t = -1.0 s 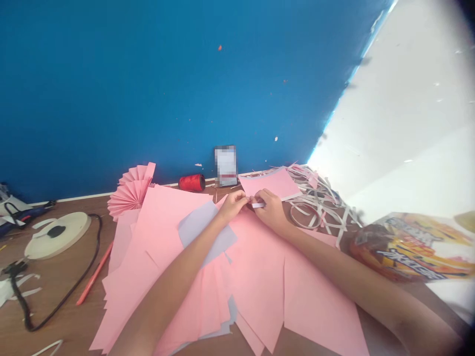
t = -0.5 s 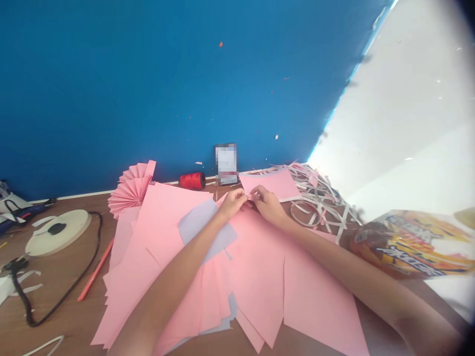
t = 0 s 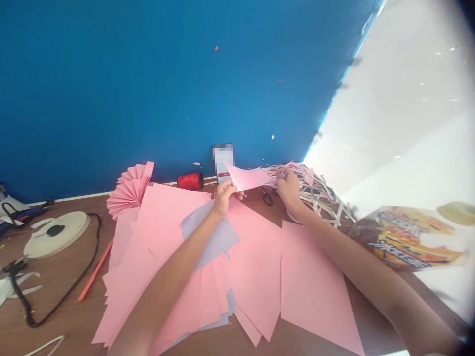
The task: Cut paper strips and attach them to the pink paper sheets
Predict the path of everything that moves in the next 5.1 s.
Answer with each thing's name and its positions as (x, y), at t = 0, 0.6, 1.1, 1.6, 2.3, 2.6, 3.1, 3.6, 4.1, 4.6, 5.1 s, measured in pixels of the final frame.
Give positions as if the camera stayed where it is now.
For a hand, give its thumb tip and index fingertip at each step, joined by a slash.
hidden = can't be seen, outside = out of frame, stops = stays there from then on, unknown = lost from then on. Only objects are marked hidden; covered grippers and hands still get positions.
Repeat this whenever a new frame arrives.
pink paper sheet with lavender edging: (249, 178) (237, 181) (225, 184) (240, 183) (243, 190) (242, 198) (258, 213) (259, 213) (251, 217) (244, 202) (246, 200)
short lavender paper strip: hidden hidden hidden hidden hidden hidden hidden (262, 196) (254, 188) (239, 211) (230, 217)
right hand: (281, 177)/(277, 173) (288, 174)/(288, 172) (278, 178)/(275, 175) (256, 181)/(254, 188) (259, 192)/(259, 192) (255, 187)/(254, 192) (261, 199)/(259, 196) (265, 198)/(259, 197) (261, 191)/(251, 180) (246, 208)/(240, 210) (235, 214)/(232, 217)

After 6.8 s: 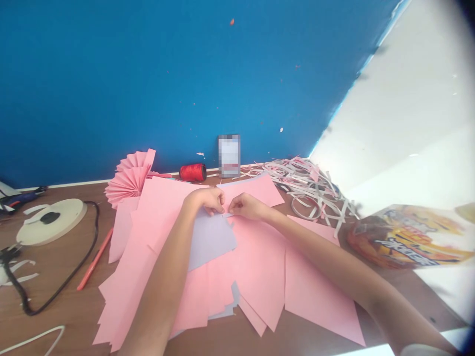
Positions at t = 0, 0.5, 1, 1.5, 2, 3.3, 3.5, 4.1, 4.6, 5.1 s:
left hand: (223, 215)/(222, 205) (225, 219)/(221, 205) (224, 219)/(221, 206) (223, 219)/(221, 206) (223, 218)/(221, 207) (232, 218)/(221, 208) (232, 217)/(222, 207) (231, 217)/(222, 207) (239, 212)/(224, 207) (232, 214)/(224, 208)
right hand: (232, 211)/(230, 213) (233, 212)/(230, 215) (247, 210)/(241, 208) (253, 211)/(251, 210) (254, 210)/(252, 210) (255, 211)/(251, 209) (254, 209)/(255, 205) (264, 209)/(263, 204) stops

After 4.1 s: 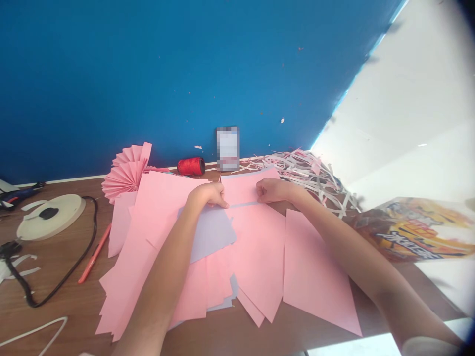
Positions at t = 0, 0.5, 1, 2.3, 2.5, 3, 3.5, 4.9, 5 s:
pink paper sheet with lavender edging: (249, 187) (249, 187) (249, 187) (248, 190) (248, 193) (251, 191) (263, 189) stops
lavender paper sheet: (211, 230) (211, 230) (211, 230) (209, 227) (204, 214) (192, 174) (249, 219) (252, 228) (251, 225)
left hand: (230, 211)/(221, 201) (238, 206)/(223, 202) (231, 209)/(222, 202) (204, 203)/(202, 193) (197, 195)/(187, 192) (174, 158)/(179, 150) (247, 181)/(249, 179) (248, 197)/(251, 198) (247, 192)/(250, 193)
right hand: (263, 203)/(263, 198) (260, 201)/(261, 198) (260, 203)/(262, 198) (252, 202)/(254, 202) (250, 203)/(252, 203) (243, 209)/(236, 203) (264, 196)/(259, 194) (291, 168)/(290, 163) (288, 162)/(287, 152)

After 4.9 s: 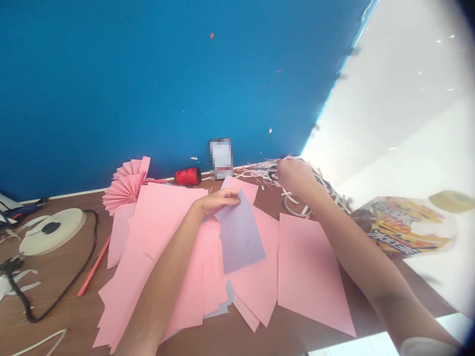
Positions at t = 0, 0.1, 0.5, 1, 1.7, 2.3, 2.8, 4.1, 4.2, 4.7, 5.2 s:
lavender paper sheet: (241, 232) (240, 230) (236, 225) (248, 226) (248, 225) (250, 226) (251, 226) (247, 207) stops
black-handled scissors: (270, 174) (270, 167) (259, 166) (229, 201) (228, 205) stops
left hand: (240, 204)/(243, 204) (240, 199)/(242, 200) (235, 194)/(236, 196) (236, 196)/(234, 196) (235, 192)/(236, 197) (236, 194)/(236, 198) (237, 196)/(234, 197) (237, 191)/(237, 188) (236, 190)/(236, 188) (235, 192)/(233, 189) (233, 192)/(232, 189)
right hand: (280, 175)/(279, 170) (277, 170)/(276, 160) (269, 167)/(265, 163) (246, 186)/(241, 182) (253, 193)/(242, 194) (251, 192)/(249, 196) (276, 172)/(277, 169) (257, 207)/(264, 205) (262, 205)/(264, 204) (257, 183)/(257, 187) (260, 201)/(264, 202)

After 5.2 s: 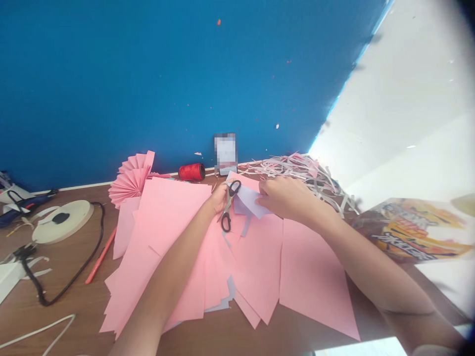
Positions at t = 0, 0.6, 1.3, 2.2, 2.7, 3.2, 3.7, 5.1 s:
lavender paper sheet: (253, 201) (258, 201) (262, 207) (259, 216) (262, 212) (250, 208) (255, 196) (255, 212)
black-handled scissors: (229, 203) (229, 202) (230, 205) (232, 211) (244, 149) (239, 161) (247, 160) (252, 187)
left hand: (237, 187)/(235, 185) (237, 187)/(237, 183) (238, 188)/(239, 184) (239, 190)/(241, 187) (243, 189)/(246, 185) (231, 180)/(233, 183) (233, 180)/(238, 175) (250, 199)/(254, 200)
right hand: (264, 198)/(268, 199) (273, 179)/(270, 186) (242, 186)/(234, 181) (245, 196)/(243, 198) (263, 155)/(264, 159) (260, 156)/(264, 166) (264, 154)/(269, 165) (249, 185)/(247, 181)

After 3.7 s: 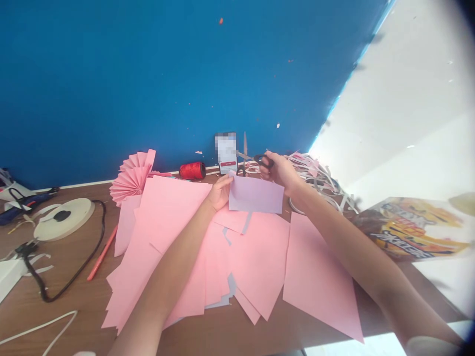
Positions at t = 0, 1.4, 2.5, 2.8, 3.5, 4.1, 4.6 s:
lavender paper sheet: (255, 195) (255, 211) (195, 191) (219, 198) (237, 217) (245, 188) (224, 167)
black-handled scissors: (248, 159) (252, 185) (240, 189) (242, 188) (252, 187) (273, 165) (264, 184)
left hand: (234, 179)/(239, 173) (250, 198)/(254, 198) (215, 168)/(222, 168) (234, 185)/(236, 188) (230, 192)/(223, 193) (239, 192)/(239, 179) (221, 172)/(215, 167)
right hand: (264, 153)/(269, 164) (249, 184)/(248, 180) (242, 197)/(238, 189) (242, 192)/(239, 188) (246, 195)/(248, 185) (263, 172)/(268, 168) (259, 188)/(260, 182)

